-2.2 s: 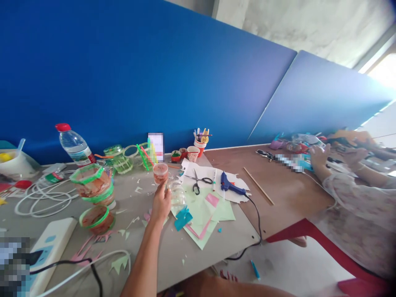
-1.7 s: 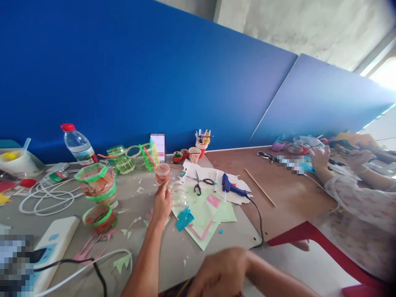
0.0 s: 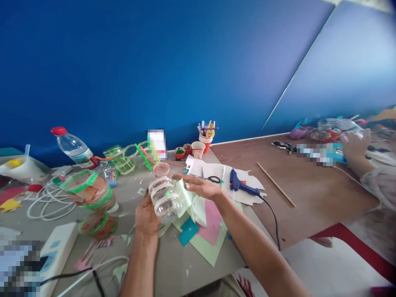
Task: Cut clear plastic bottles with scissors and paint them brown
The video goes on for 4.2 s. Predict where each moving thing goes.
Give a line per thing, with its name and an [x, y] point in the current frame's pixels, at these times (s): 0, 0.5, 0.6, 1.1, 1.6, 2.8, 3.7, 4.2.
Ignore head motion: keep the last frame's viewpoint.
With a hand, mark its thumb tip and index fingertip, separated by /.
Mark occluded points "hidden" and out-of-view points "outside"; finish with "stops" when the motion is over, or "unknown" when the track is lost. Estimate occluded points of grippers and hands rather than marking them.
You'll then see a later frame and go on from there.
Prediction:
clear cut plastic bottle: [165, 198] [162, 195] [157, 192] [151, 197] [153, 195] [163, 196] stops
paint-specked light green paper sheet: [205, 210] [205, 210] [205, 210] [205, 210] [185, 251] [205, 217] [238, 268] [238, 268]
notched light green paper offcut: [189, 200] [192, 193] [192, 189] [188, 185] hidden hidden [206, 185] [202, 183]
left hand: [153, 189]/[160, 184] [147, 192]/[150, 183] [143, 193]/[144, 183] [135, 192]/[139, 182] [136, 193]/[141, 183] [141, 191]/[145, 182] [143, 191]/[146, 186] [145, 192]/[149, 185]
right hand: [185, 187]/[173, 179] [189, 183]/[190, 186] [191, 180]/[191, 182] [201, 168]/[203, 166] [182, 225]/[175, 216] [182, 196]/[178, 180] [214, 175]/[207, 172] [209, 173]/[205, 172]

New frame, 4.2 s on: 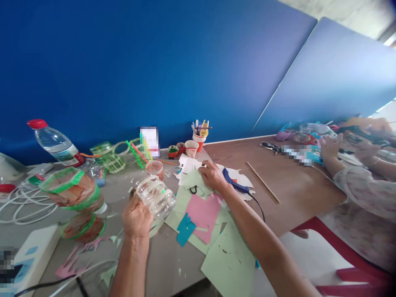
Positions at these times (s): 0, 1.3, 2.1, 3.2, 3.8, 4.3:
clear cut plastic bottle: [156, 196] [165, 194] stops
paint-specked light green paper sheet: [229, 262] [229, 262] [236, 257] [209, 189] [203, 201] [196, 199]
left hand: [137, 191]/[141, 183] [173, 203]/[175, 193] [233, 277]/[230, 237] [195, 210]/[200, 195] [193, 211]/[193, 197] [194, 215]/[196, 205]
right hand: [203, 172]/[198, 171] [203, 169]/[201, 170] [202, 170]/[201, 172] [199, 178]/[198, 177] [211, 175]/[204, 172] [196, 200]/[189, 192]

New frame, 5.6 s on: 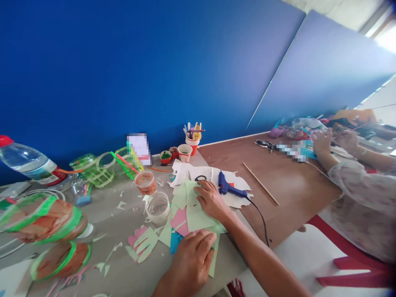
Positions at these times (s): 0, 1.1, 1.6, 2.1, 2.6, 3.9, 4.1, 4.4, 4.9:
clear cut plastic bottle: [158, 209] [158, 209] [158, 209] [158, 209] [158, 209] [173, 196] [174, 205] [180, 228] [191, 208]
black-handled scissors: [198, 178] [198, 178] [197, 176] [219, 158] [198, 204] stops
paint-specked light green paper sheet: [199, 208] [190, 224] stops
small pale paper strip: hidden hidden hidden hidden hidden hidden hidden [158, 213] [139, 223]
left hand: [210, 248]/[218, 235] [203, 244]/[200, 220] [209, 244]/[200, 219] [208, 243]/[201, 219] [208, 244]/[201, 220] [149, 211]/[151, 201] [151, 210]/[151, 200] [151, 213]/[156, 204] [138, 216]/[151, 217]
right hand: [199, 195]/[193, 189] [209, 176]/[205, 175] [204, 174]/[201, 173] [233, 147]/[234, 148] [212, 185]/[207, 188] [185, 192]/[177, 187] [188, 196]/[175, 184] [185, 207]/[169, 204] [194, 189]/[183, 190]

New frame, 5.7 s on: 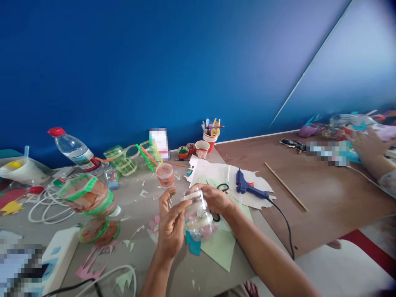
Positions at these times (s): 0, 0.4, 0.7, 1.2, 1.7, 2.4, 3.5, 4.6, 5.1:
clear cut plastic bottle: [197, 214] [199, 213] [199, 208] [185, 191] [182, 193] [183, 188] [186, 191] [181, 187] [178, 184]
small pale paper strip: [171, 201] [173, 207] [159, 199] hidden hidden [177, 205] hidden hidden hidden
left hand: [182, 210]/[190, 202] [180, 207]/[183, 207] [161, 201]/[165, 196] [181, 204]/[181, 197] [179, 203]/[179, 200] [181, 206]/[181, 207] [173, 202]/[173, 200] [183, 199]/[173, 189] [179, 197]/[172, 189]
right hand: [204, 196]/[194, 192] [203, 193]/[196, 190] [205, 189]/[198, 188] [193, 195]/[195, 190] [185, 202]/[191, 199] [191, 190]/[195, 190] [195, 191]/[194, 185] [205, 175]/[199, 171] [193, 196]/[187, 190]

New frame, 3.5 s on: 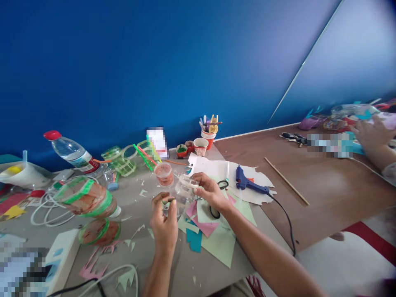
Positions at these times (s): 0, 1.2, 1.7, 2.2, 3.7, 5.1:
clear cut plastic bottle: [185, 190] [181, 185] [178, 182] [172, 181] [186, 186] [170, 185]
left hand: [172, 200]/[172, 199] [182, 198]/[172, 188] [177, 196]/[171, 188] [170, 196]/[168, 188] [177, 195]/[181, 192] [155, 202]/[166, 196]
right hand: [194, 189]/[192, 183] [203, 173]/[197, 169] [192, 195]/[185, 189] [196, 189]/[194, 197] [204, 178]/[198, 178] [212, 173]/[210, 167]

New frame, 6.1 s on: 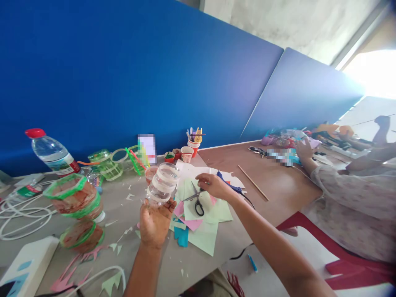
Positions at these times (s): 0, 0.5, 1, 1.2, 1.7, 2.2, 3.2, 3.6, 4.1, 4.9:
clear cut plastic bottle: [163, 184] [164, 184] [165, 185] [172, 186] [190, 196] [185, 191] [187, 193] [186, 196] [182, 195] [177, 190]
black-handled scissors: [197, 196] [197, 195] [201, 189] [200, 190] [203, 184] [199, 188] [190, 209] [188, 211] [186, 210] [182, 204]
paint-specked light green paper sheet: [196, 205] [196, 205] [196, 205] [196, 205] [196, 205] [196, 205] [196, 205] [196, 205] [188, 234] [201, 205]
left hand: [147, 197]/[160, 192] [148, 197]/[163, 193] [150, 197]/[164, 192] [158, 195]/[170, 190] [176, 199]/[187, 197] [169, 196]/[179, 189] [172, 198]/[182, 189] [170, 200]/[182, 191] [165, 198]/[179, 189] [163, 195]/[175, 186]
right hand: [199, 183]/[195, 180] [210, 188]/[209, 190] [214, 181]/[212, 182] [213, 183]/[211, 185] [217, 179]/[212, 179] [207, 188]/[203, 188] [197, 210]/[194, 208] [202, 207]/[196, 207] [196, 213]/[192, 211] [210, 193]/[206, 186]

